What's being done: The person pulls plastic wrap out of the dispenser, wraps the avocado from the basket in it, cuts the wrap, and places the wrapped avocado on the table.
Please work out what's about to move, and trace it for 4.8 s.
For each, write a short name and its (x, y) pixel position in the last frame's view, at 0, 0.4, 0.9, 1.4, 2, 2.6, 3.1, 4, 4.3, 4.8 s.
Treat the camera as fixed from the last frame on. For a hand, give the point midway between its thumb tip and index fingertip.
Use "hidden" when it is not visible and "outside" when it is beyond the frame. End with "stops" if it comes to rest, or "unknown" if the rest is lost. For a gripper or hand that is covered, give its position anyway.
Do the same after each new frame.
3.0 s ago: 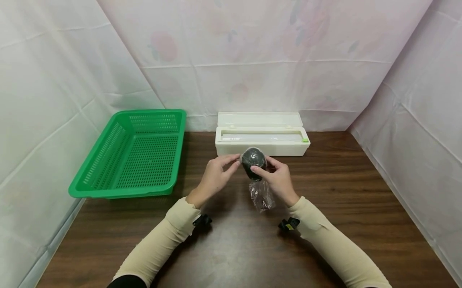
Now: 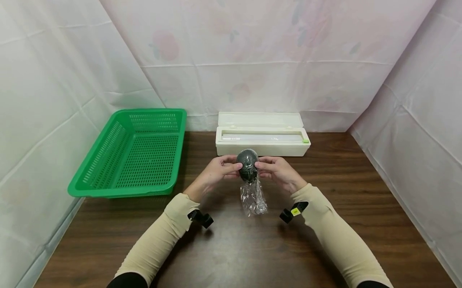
dark avocado in clear plastic wrap: (248, 165) (245, 165) (235, 158) (233, 155) (230, 155) (234, 155) (232, 155) (242, 158) (248, 169) (253, 180)
left hand: (235, 162) (238, 158) (227, 151) (223, 147) (219, 148) (224, 148) (219, 149) (229, 151) (241, 159) (247, 170)
right hand: (249, 164) (247, 163) (246, 173) (241, 185) (248, 181) (246, 182) (251, 174) (257, 175) (255, 179) (260, 172)

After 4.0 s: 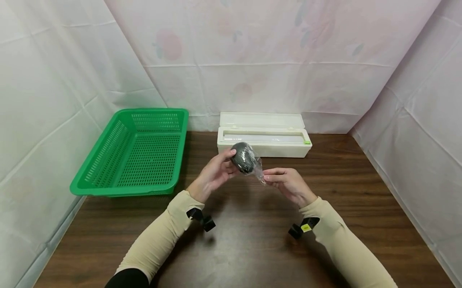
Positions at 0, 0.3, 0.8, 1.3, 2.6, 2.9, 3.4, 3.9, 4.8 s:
dark avocado in clear plastic wrap: (243, 158) (250, 169) (254, 180) (253, 172) (249, 167) (248, 164) (246, 162) (247, 157) (249, 162)
left hand: (231, 151) (243, 159) (248, 170) (244, 168) (241, 163) (241, 160) stops
right hand: (258, 176) (256, 180) (261, 172) (260, 164) (263, 169) (257, 170) (257, 165) (250, 165) (258, 166)

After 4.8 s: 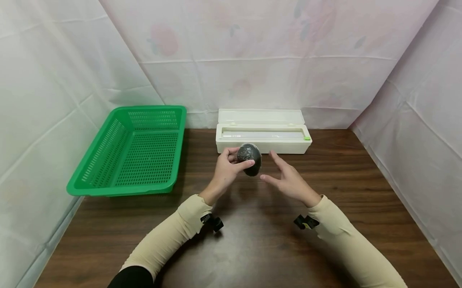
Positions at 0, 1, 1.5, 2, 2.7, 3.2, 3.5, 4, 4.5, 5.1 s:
dark avocado in clear plastic wrap: (249, 160) (259, 166) (258, 166) (261, 166) (262, 162) (263, 160) (262, 162) (257, 169) (253, 167) (251, 167)
left hand: (242, 155) (251, 163) (250, 162) (246, 155) (245, 153) (251, 155) (250, 156) (251, 161) (249, 162) (245, 157)

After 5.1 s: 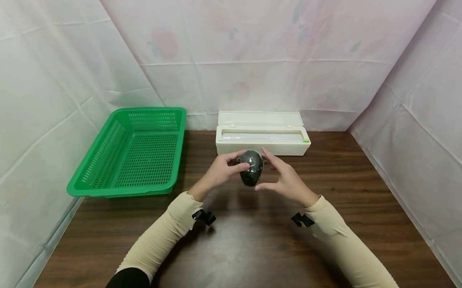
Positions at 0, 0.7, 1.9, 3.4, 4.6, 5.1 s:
dark avocado in clear plastic wrap: (250, 168) (256, 166) (254, 168) (247, 179) (247, 182) (246, 183)
left hand: (244, 159) (247, 164) (243, 168) (240, 179) (239, 182) (238, 182)
right hand: (252, 168) (254, 167) (252, 170) (243, 180) stops

